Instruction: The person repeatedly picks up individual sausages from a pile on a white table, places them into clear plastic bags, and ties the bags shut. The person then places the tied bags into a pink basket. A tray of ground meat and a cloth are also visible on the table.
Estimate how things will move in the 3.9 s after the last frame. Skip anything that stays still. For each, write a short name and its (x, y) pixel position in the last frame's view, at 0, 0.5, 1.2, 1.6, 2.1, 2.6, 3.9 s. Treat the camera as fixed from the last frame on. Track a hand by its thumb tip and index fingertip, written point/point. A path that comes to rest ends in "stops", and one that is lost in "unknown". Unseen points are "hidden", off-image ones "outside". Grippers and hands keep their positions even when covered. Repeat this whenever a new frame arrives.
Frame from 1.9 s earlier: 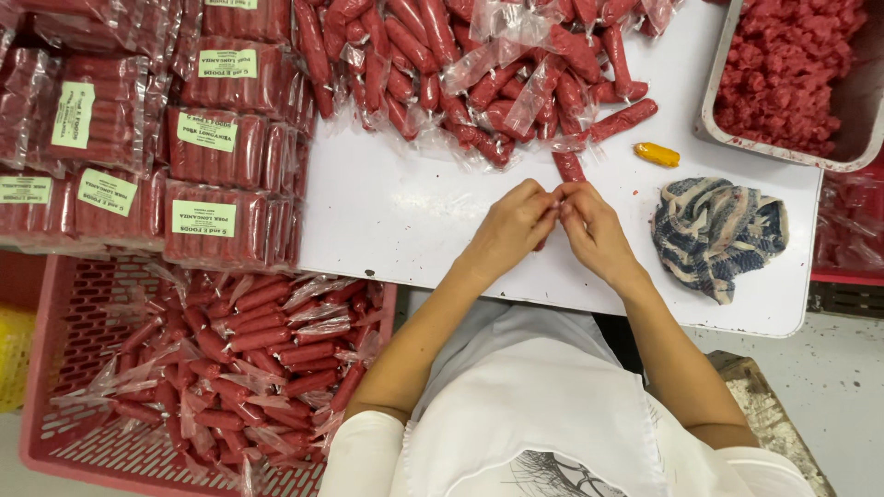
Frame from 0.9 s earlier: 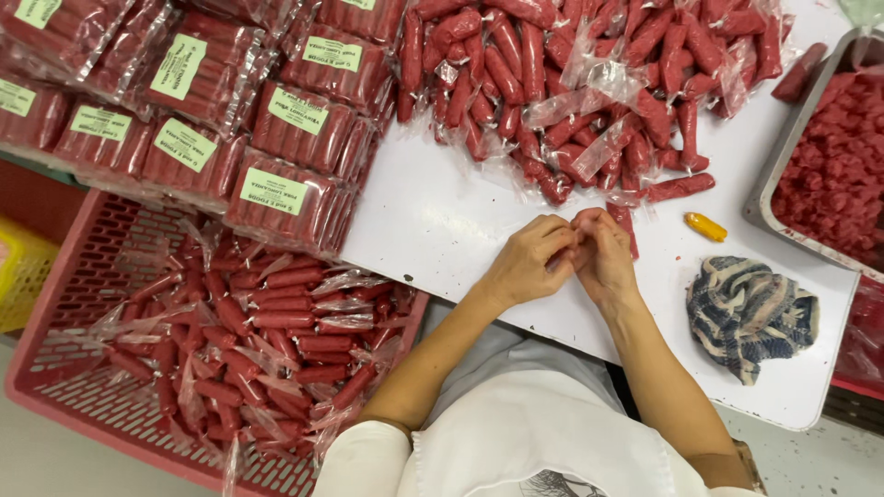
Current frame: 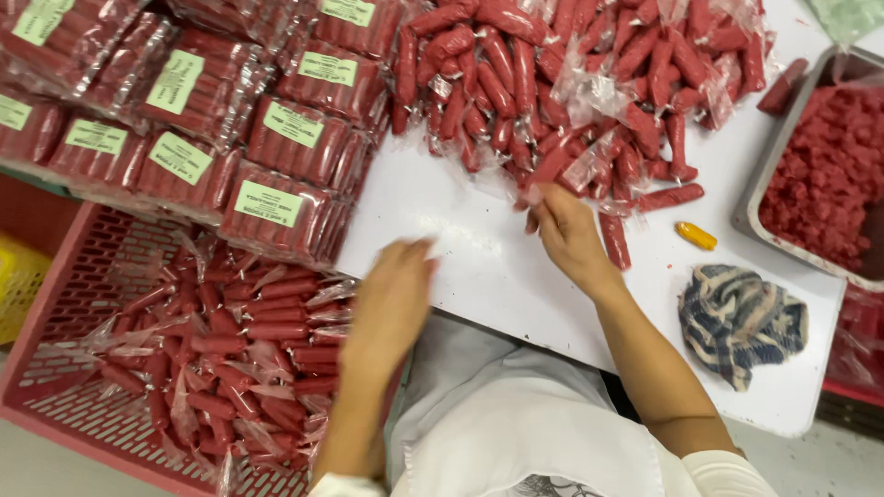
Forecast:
red sausage in clear wrap: (546, 174) (590, 325) (620, 271) (653, 340) (604, 299) (565, 267) (576, 283)
left hand: (436, 259)/(431, 246) (609, 281)/(623, 297) (621, 277)/(621, 290) (683, 314)/(667, 324) (562, 252)/(558, 253) (553, 284)/(557, 274) (575, 275)/(579, 280)
right hand: (529, 197)/(518, 205) (660, 208)/(643, 216) (615, 290)/(632, 280) (786, 256)/(781, 267) (583, 269)/(577, 248) (571, 285)/(576, 290) (581, 272)/(577, 267)

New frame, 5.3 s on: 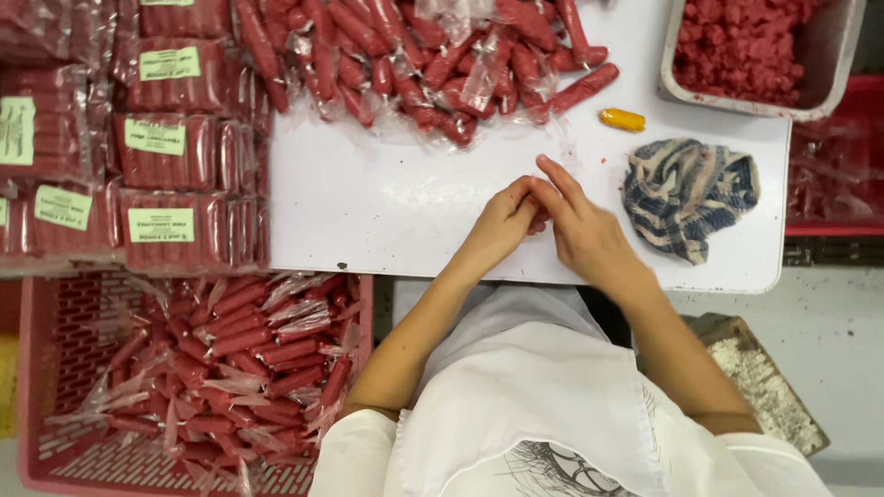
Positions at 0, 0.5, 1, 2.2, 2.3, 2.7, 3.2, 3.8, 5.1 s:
red sausage in clear wrap: (536, 218) (488, 260) (516, 228) (515, 203) (515, 207) (507, 223) (416, 249) hidden hidden
red sausage in clear wrap: (583, 88) (583, 88) (583, 88) (583, 88) (583, 88) (583, 88) (583, 88) hidden (513, 179)
left hand: (537, 194)/(552, 197) (478, 203)/(485, 230) (481, 226)/(479, 214) (503, 192)/(499, 193) (503, 193)/(499, 196) (513, 220)/(500, 219) (419, 250)/(428, 248) (546, 179)/(549, 192) (508, 210)/(506, 197)
right hand: (557, 205)/(530, 180) (444, 185)/(445, 179) (484, 213)/(476, 209) (516, 192)/(507, 186) (510, 194)/(499, 184) (510, 177)/(513, 187) (501, 152)/(505, 156) (571, 145)/(552, 143) (522, 204)/(523, 204)

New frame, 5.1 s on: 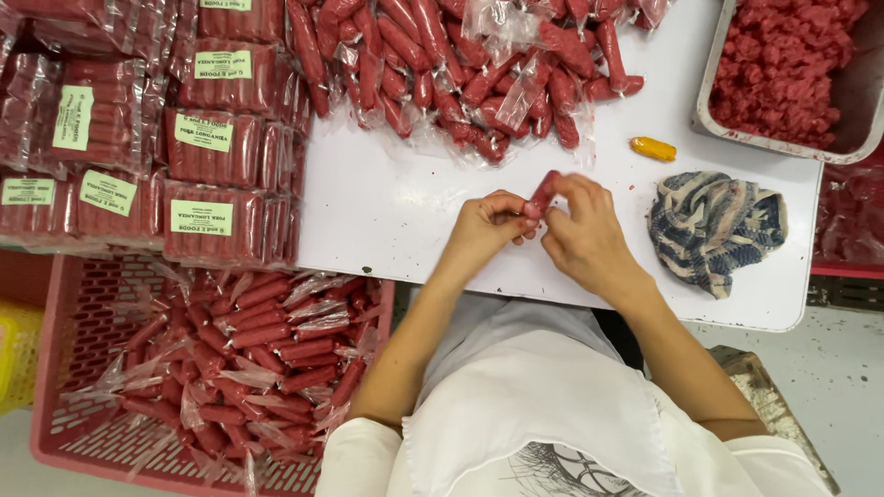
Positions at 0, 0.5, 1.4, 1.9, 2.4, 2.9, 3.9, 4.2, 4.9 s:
red sausage in clear wrap: (541, 195) (572, 214) (534, 223) (545, 239) (220, 366) (215, 378) stops
red sausage in clear wrap: (565, 127) (565, 127) (565, 127) (565, 127) (559, 141) (586, 279) (561, 199) (554, 242) (505, 229)
left hand: (535, 224)/(533, 212) (562, 207)/(558, 206) (525, 225)/(528, 223) (555, 236)/(553, 234) (307, 303)/(294, 304) (623, 225)/(624, 249) (559, 218)/(557, 206) (555, 221)/(554, 216) (499, 201)/(502, 206)
right hand: (550, 220)/(552, 221) (571, 208)/(570, 220) (534, 201)/(527, 203) (628, 147)/(628, 155) (561, 160)/(558, 157) (618, 185)/(626, 195) (576, 218)/(580, 230) (580, 217)/(565, 226) (515, 198)/(506, 195)

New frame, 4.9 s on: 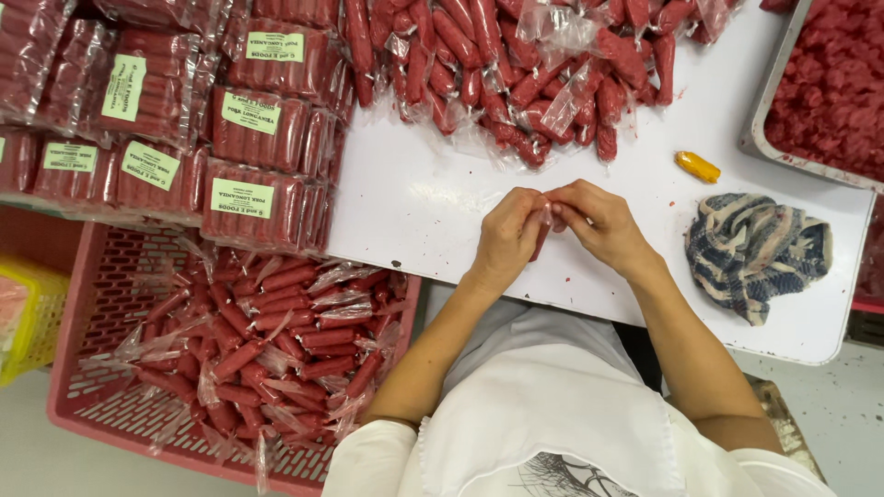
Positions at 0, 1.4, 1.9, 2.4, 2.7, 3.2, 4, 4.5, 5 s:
red sausage in clear wrap: (540, 235) (230, 385) stops
red sausage in clear wrap: hidden (564, 153) (622, 289) (471, 216) (558, 208) (550, 241) (575, 229) (569, 212) (451, 237)
left hand: (541, 206)/(544, 211) (549, 174)/(543, 134) (662, 248)/(673, 265) (510, 234)/(511, 239) (527, 245)/(520, 243) (558, 223)/(559, 208) (577, 200)/(577, 201) (592, 207)/(582, 203) (461, 224)/(469, 222)
right hand: (556, 204)/(547, 201) (588, 136)/(569, 127) (739, 144)/(715, 154) (546, 238)/(542, 235) (539, 247)/(538, 255) (578, 230)/(562, 228) (601, 196)/(591, 190) (585, 179)/(578, 185) (551, 84)/(548, 68)

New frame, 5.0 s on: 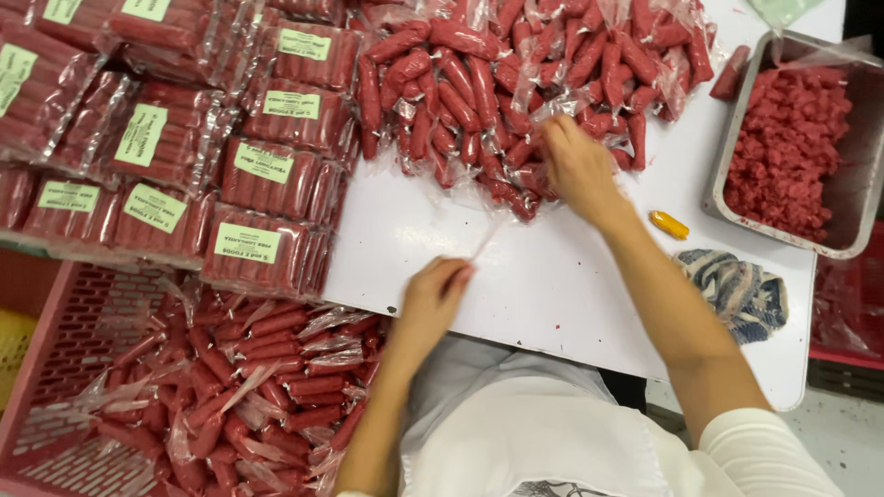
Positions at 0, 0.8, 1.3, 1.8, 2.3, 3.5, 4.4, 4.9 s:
red sausage in clear wrap: (453, 280) (369, 414) outside stops
red sausage in clear wrap: hidden (595, 300) (523, 248) (588, 258) (565, 287) (568, 259) hidden hidden
red sausage in clear wrap: hidden hidden hidden hidden hidden hidden (583, 228) (607, 322)
left hand: (467, 268)/(474, 267) (621, 254)/(625, 282) (537, 264)/(535, 255) (567, 280)/(563, 273) (563, 270)/(562, 264) (576, 252)/(578, 241) (595, 240)/(591, 218) (628, 271)/(630, 296)
right hand: (546, 146)/(544, 132) (648, 203)/(640, 201) (546, 272)/(522, 243) (568, 293)/(571, 296) (578, 269)/(573, 269) (582, 239)/(580, 245) (605, 243)/(607, 243) (590, 220)/(603, 230)

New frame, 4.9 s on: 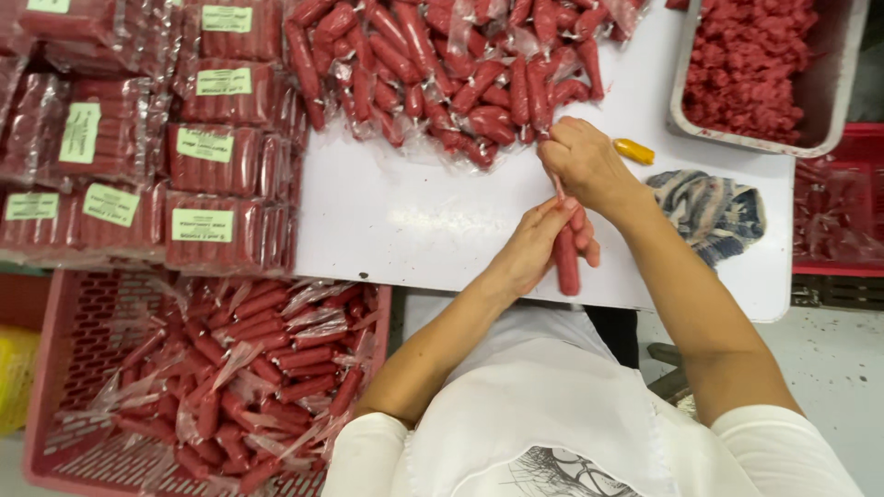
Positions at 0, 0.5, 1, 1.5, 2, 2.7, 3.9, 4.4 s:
red sausage in clear wrap: (566, 257) (521, 285) (520, 186) (516, 238) (543, 209) hidden hidden hidden
red sausage in clear wrap: hidden (570, 157) (570, 157) (570, 157) (570, 157) (570, 157) (603, 219) (550, 260)
left hand: (576, 199)/(582, 225) (501, 268)/(506, 261) (511, 209)/(511, 207) (526, 211)/(525, 205) (541, 209)/(536, 205) (523, 232)/(523, 224) (610, 222)/(615, 214) (568, 227)/(581, 244)
right hand: (540, 156)/(557, 165) (507, 217)/(519, 220) (524, 199)/(531, 212) (543, 203)/(530, 208) (544, 204)/(542, 192) (536, 193)/(535, 200) (627, 227)/(633, 217) (615, 180)/(608, 172)

